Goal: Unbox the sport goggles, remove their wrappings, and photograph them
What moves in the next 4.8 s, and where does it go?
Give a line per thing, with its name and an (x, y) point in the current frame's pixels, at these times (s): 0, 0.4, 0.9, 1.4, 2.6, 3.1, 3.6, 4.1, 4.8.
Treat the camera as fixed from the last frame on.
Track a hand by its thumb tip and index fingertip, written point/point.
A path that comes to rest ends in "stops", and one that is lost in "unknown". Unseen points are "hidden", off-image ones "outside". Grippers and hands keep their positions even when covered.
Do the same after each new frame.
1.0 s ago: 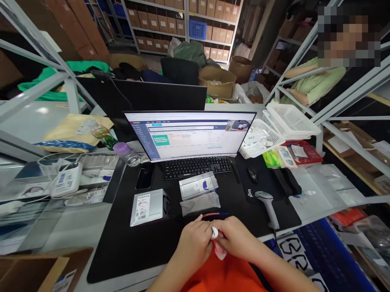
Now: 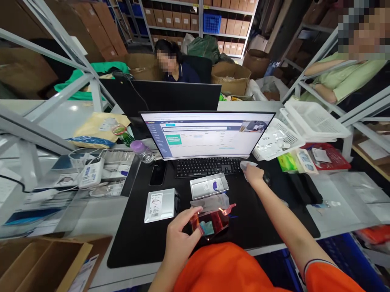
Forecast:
red mirrored sport goggles: (211, 222) (221, 222) (231, 227) (231, 237) (231, 235) (225, 219) (219, 200) (221, 203) (232, 216)
light grey cleaning cloth: (249, 180) (250, 170) (250, 170) (250, 170) (250, 170) (250, 170) (249, 168) (255, 212) (232, 227)
left hand: (197, 224)/(201, 210) (205, 221)/(212, 207) (212, 230)/(204, 201) (214, 240)/(213, 215) (216, 238)/(220, 214) (217, 225)/(214, 215) (217, 205)/(210, 200) (217, 211)/(215, 200) (228, 235)/(226, 217)

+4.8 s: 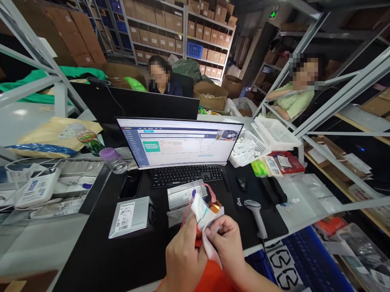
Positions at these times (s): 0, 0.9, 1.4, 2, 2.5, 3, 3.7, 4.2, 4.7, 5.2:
red mirrored sport goggles: (206, 213) (199, 219) (198, 215) (197, 218) (201, 224) (199, 222) (197, 217) (197, 218) (196, 221) (200, 216)
light grey cleaning cloth: (207, 227) (210, 222) (205, 225) (203, 229) (209, 230) (205, 233) (206, 224) (205, 223) (199, 229) (195, 234)
left hand: (201, 231)/(199, 214) (199, 228)/(197, 206) (196, 229)/(197, 207) (195, 233)/(195, 210) (199, 236)/(199, 211) (200, 232)/(197, 206) (194, 231)/(196, 207) (196, 233)/(197, 210) (196, 232)/(195, 208) (193, 233)/(190, 210)
right hand: (204, 230)/(213, 232) (211, 207)/(224, 220) (211, 206)/(224, 217) (211, 213)/(219, 222) (216, 210)/(231, 218) (212, 218)/(231, 226) (212, 204)/(226, 215) (209, 206)/(225, 219) (202, 218)/(223, 228) (196, 227)/(218, 238)

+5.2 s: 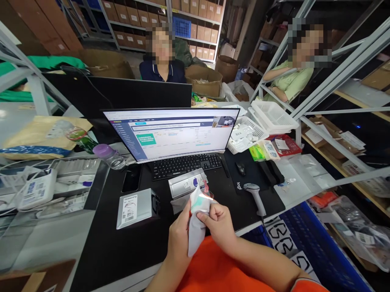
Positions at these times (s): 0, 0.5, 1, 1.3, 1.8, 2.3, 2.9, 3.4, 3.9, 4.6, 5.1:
red mirrored sport goggles: (201, 203) (202, 202) (201, 200) (200, 202) (180, 208) (177, 220) (178, 222) (186, 223) (191, 226) (190, 227) (196, 233)
light grey cleaning cloth: (198, 219) (199, 219) (204, 213) (199, 218) (231, 198) (225, 198) (229, 192) (230, 194) (230, 201) (207, 222) (208, 232)
left hand: (195, 218)/(191, 198) (197, 215)/(190, 195) (197, 217)/(194, 194) (198, 214)/(192, 192) (168, 219)/(174, 191) (162, 230)/(171, 197) (162, 230)/(175, 199) (168, 231)/(184, 201) (175, 232)/(187, 203) (186, 225)/(196, 202) (192, 230)/(196, 228)
right hand: (197, 213)/(219, 221) (200, 215)/(218, 229) (212, 194)/(227, 207) (199, 214)/(220, 221) (230, 199)/(241, 206) (224, 204)/(235, 211) (236, 198)/(252, 205) (235, 194)/(251, 202) (234, 201)/(246, 206) (213, 238)/(228, 224) (207, 240)/(221, 223)

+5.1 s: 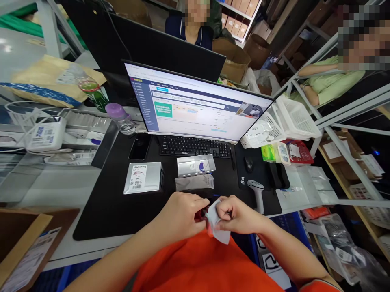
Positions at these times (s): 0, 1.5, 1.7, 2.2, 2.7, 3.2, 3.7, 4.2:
red mirrored sport goggles: (206, 219) (206, 218) (204, 217) (203, 220) (202, 224) (202, 225) (207, 210) (211, 211)
light grey cleaning cloth: (218, 221) (219, 227) (211, 218) (219, 230) (217, 225) (214, 226) (241, 183) (237, 191)
left hand: (202, 215)/(206, 214) (205, 223)/(205, 223) (198, 219)/(201, 222) (201, 224)/(209, 217) (204, 225)/(205, 224) (209, 229)/(206, 230) (189, 213)/(203, 195) (192, 213)/(207, 195)
right hand: (216, 228)/(234, 217) (220, 238)/(239, 215) (209, 226)/(224, 216) (224, 237)/(242, 217) (212, 231)/(229, 216) (209, 236)/(227, 217) (254, 186)/(258, 187) (254, 192)/(258, 198)

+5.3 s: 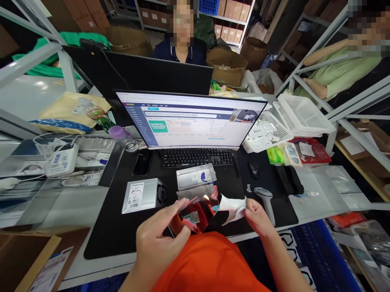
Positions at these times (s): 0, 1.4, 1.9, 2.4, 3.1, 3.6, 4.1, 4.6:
red mirrored sport goggles: (199, 216) hidden hidden (190, 190) (190, 201) (189, 211) (188, 205) (184, 208)
light grey cleaning cloth: (232, 208) (229, 185) stops
green tissue pack: (275, 155) (274, 151) (273, 154) (281, 154) (270, 181) stops
white paper tissue: hidden hidden hidden (298, 149) (284, 165) (198, 208) (204, 201) (193, 207)
right hand: (245, 209)/(253, 213) (274, 145)/(275, 144) (277, 149)/(280, 150) (304, 152)/(307, 151) (283, 169)/(281, 171) (194, 221)/(200, 219) (202, 201)/(219, 205) (190, 208)/(213, 212)

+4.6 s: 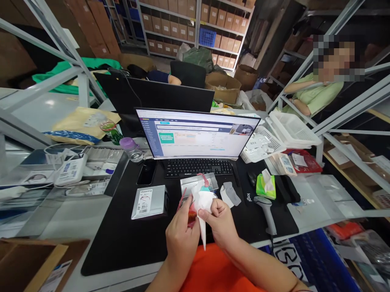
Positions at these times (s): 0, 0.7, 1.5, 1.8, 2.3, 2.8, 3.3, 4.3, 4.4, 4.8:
red mirrored sport goggles: (195, 206) (197, 210) (198, 210) (200, 212) (198, 212) (204, 210) (203, 213) (202, 220) (202, 221) (198, 223)
white paper tissue: (203, 204) (206, 207) (208, 208) (211, 204) (207, 209) (217, 196) (214, 199) (237, 206) (238, 205) (236, 209)
left hand: (197, 210)/(193, 195) (198, 215)/(196, 200) (200, 217)/(196, 202) (199, 219)/(197, 204) (199, 218)/(195, 203) (200, 220)/(201, 203) (199, 221)/(200, 205) (194, 229)/(194, 208) (194, 230)/(195, 209) (191, 232)/(192, 210)
right hand: (202, 204)/(221, 210) (203, 207)/(224, 213) (204, 215)/(225, 226) (208, 207)/(227, 214) (203, 212)/(224, 218) (215, 199)/(230, 207) (217, 198)/(230, 210) (241, 205)/(239, 202) (240, 207)/(238, 203) (236, 208)/(244, 200)

